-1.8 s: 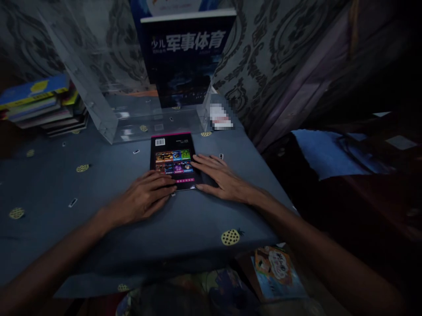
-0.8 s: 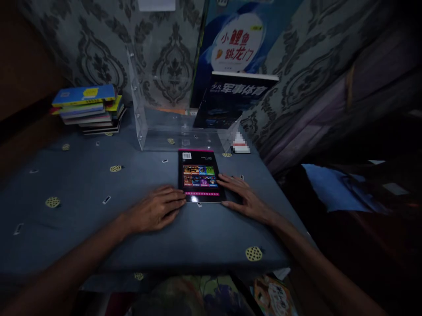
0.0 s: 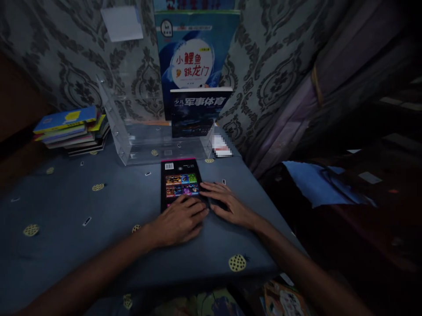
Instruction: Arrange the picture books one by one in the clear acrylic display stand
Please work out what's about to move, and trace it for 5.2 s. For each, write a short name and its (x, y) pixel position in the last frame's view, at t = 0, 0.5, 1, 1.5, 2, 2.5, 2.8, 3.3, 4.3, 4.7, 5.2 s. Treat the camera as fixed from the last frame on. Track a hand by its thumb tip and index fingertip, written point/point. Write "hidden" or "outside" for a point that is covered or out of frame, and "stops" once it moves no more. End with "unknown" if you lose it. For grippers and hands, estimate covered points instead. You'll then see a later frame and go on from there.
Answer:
magenta and black picture book: (183, 184) (183, 184) (184, 187) (189, 222) (191, 246) (186, 206) (188, 178) (187, 191) stops
left hand: (201, 226)/(209, 213) (172, 182)/(177, 175) (165, 173)/(170, 166) (167, 205)/(177, 192) (167, 233)/(180, 217) (157, 205)/(168, 198) (166, 194)/(165, 180) (166, 190)/(164, 180) (167, 177)/(170, 170) (167, 177)/(171, 169) (190, 179)/(194, 168)
right hand: (209, 205)/(197, 193) (206, 206)/(197, 192) (192, 177)/(189, 164) (208, 238)/(196, 207) (219, 277)/(205, 261) (223, 211)/(210, 203) (212, 176)/(206, 171) (201, 180)/(201, 176) (185, 176)/(177, 167) (199, 169)/(190, 161) (201, 164)/(192, 159)

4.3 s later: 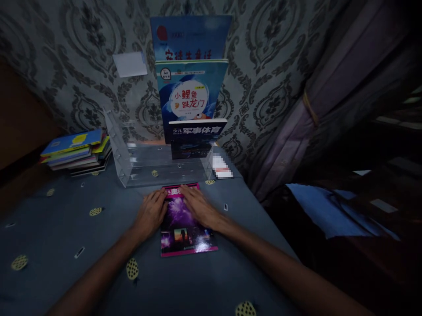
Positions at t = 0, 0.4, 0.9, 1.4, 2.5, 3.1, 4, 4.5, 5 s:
left hand: (166, 201)/(169, 193) (166, 201)/(170, 192) (189, 203)/(193, 191) (197, 209)/(203, 199) (202, 246)/(216, 243) (192, 256)/(212, 252) (156, 261)/(170, 256) (157, 261)/(171, 252) (167, 214)/(174, 205)
right hand: (184, 200)/(176, 189) (198, 193)/(189, 184) (200, 188)/(191, 181) (200, 188)/(191, 182) (199, 195)/(189, 184) (197, 196)/(188, 187) (163, 283)/(155, 243) (203, 271)/(193, 238) (194, 217)/(188, 202)

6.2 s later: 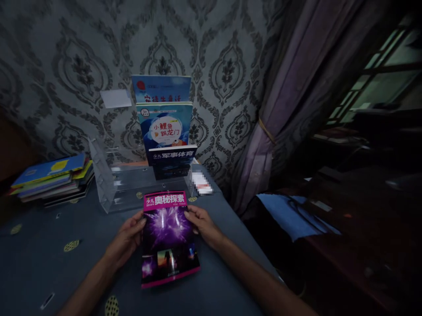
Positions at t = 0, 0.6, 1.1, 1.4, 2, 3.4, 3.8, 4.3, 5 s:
magenta and black picture book: (168, 237) (164, 225) (169, 197) (175, 150) (175, 156) (172, 160) stops
left hand: (151, 220)/(155, 208) (141, 225)/(148, 212) (152, 195)/(155, 187) (150, 152)/(154, 146) (155, 161)/(158, 156) (155, 160)/(153, 160) (154, 159)/(152, 157) (154, 164)/(153, 159) (153, 158)/(154, 161)
right hand: (183, 212)/(179, 211) (188, 216)/(177, 211) (189, 188)/(183, 185) (200, 150)/(193, 148) (194, 154)/(189, 151) (188, 155)/(185, 157) (188, 153)/(186, 156) (190, 154)/(186, 156) (192, 157)/(186, 155)

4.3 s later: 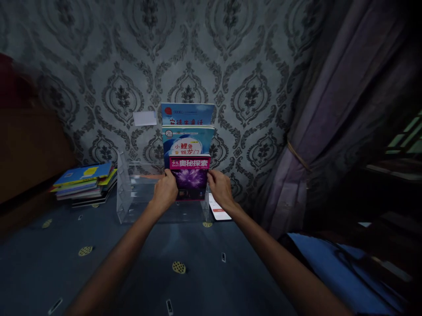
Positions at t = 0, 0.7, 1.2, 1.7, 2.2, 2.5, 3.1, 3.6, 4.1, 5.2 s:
blue book with yellow patch: (84, 174) (84, 174) (84, 174) (84, 174) (84, 174) (84, 174) (84, 174) (84, 174) (84, 174) (74, 204)
left hand: (170, 180)/(169, 175) (170, 174)/(170, 176) (170, 175)/(171, 175) (170, 175)/(170, 176) (168, 170)/(167, 173) (168, 172)/(166, 174) (171, 177)/(170, 176) (167, 181)/(168, 179) (100, 186)/(104, 181) (58, 228)/(73, 213)
right hand: (207, 174)/(203, 176) (209, 177)/(202, 174) (211, 183)/(206, 177) (211, 180)/(204, 173) (207, 178)/(203, 170) (208, 179)/(204, 170) (210, 182)/(205, 173) (208, 185)/(205, 177) (211, 213)/(209, 204) (199, 240)/(198, 237)

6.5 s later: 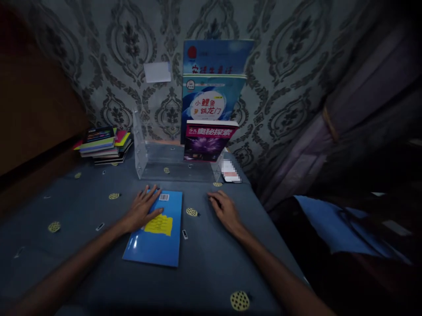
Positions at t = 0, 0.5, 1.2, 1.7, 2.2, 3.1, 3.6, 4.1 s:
blue book with yellow patch: (157, 226) (194, 221) stops
left hand: (162, 208)/(161, 190) (187, 200)/(183, 185) (183, 197)/(188, 191) (191, 200)/(202, 194) (202, 200)/(215, 195) (204, 199)/(216, 196) (204, 201)/(217, 200) (206, 207)/(220, 206)
right hand: (211, 198)/(204, 195) (212, 199)/(205, 193) (214, 198)/(208, 192) (218, 196)/(211, 187) (220, 196)/(214, 185) (220, 197)/(213, 185) (220, 197)/(213, 184) (219, 197)/(211, 187)

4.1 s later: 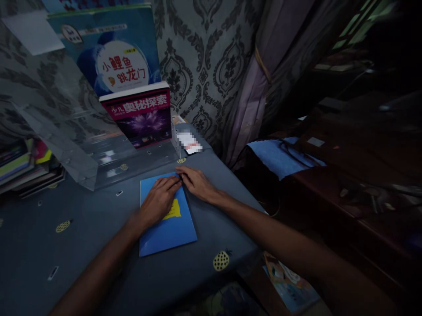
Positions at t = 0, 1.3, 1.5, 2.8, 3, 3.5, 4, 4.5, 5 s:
blue book with yellow patch: (166, 212) (162, 207) (158, 202) (157, 199) stops
left hand: (172, 192)/(186, 184) (189, 230)/(183, 189) (185, 220)/(178, 184) (176, 209)/(182, 195) (176, 211)/(181, 196) (180, 224)/(184, 206) (177, 226)/(186, 216) (178, 234)/(186, 222) (155, 254)/(166, 235)
right hand: (183, 175)/(172, 169) (177, 178)/(169, 176) (173, 179)/(163, 176) (175, 181)/(166, 180) (175, 181)/(166, 181) (184, 198)/(171, 192) (184, 204)/(171, 204) (196, 228)/(179, 219) (198, 229)/(179, 225)

